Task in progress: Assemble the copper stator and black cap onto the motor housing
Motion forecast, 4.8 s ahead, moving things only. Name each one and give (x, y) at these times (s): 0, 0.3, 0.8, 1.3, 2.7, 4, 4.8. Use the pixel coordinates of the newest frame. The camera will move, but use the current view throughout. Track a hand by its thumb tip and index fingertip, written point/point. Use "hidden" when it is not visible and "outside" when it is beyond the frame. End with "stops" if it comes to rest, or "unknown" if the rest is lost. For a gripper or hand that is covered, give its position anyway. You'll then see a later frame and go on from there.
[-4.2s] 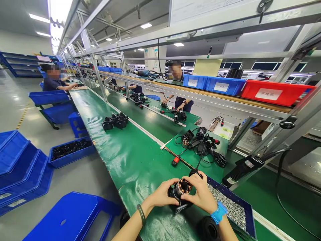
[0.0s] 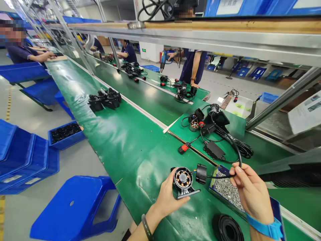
black motor housing: (184, 184) (189, 188) (190, 192) (179, 186) (185, 188) (188, 186) (191, 189)
copper-wound stator: (183, 178) (189, 182) (190, 185) (178, 179) (185, 182) hidden hidden
black cap with cable: (202, 174) (203, 176) (204, 180) (197, 174) (207, 187) (194, 177) (196, 176)
left hand: (187, 196)/(178, 168) (193, 199)/(184, 170) (194, 203)/(184, 173) (184, 198)/(176, 172) (185, 199)/(181, 171) (185, 172)/(189, 169) (190, 172)/(189, 172)
right hand: (235, 167)/(232, 164) (224, 169)/(223, 163) (215, 172)/(218, 163) (218, 170)/(218, 169) (208, 182)/(199, 172) (198, 191)/(196, 164) (201, 178)/(195, 164)

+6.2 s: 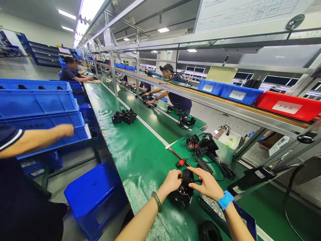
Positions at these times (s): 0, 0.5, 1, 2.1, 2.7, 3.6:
black cap with cable: (187, 178) (186, 183) (189, 188) (190, 188) (199, 174) (194, 171)
left hand: (180, 180)/(183, 181) (179, 179)/(183, 179) (192, 201)/(186, 180) (189, 199)/(182, 181) stops
right hand: (190, 183)/(187, 167) (192, 189)/(183, 173) (200, 195)/(186, 179) (199, 196)/(186, 181) (199, 175)/(198, 171) (195, 171)/(194, 166)

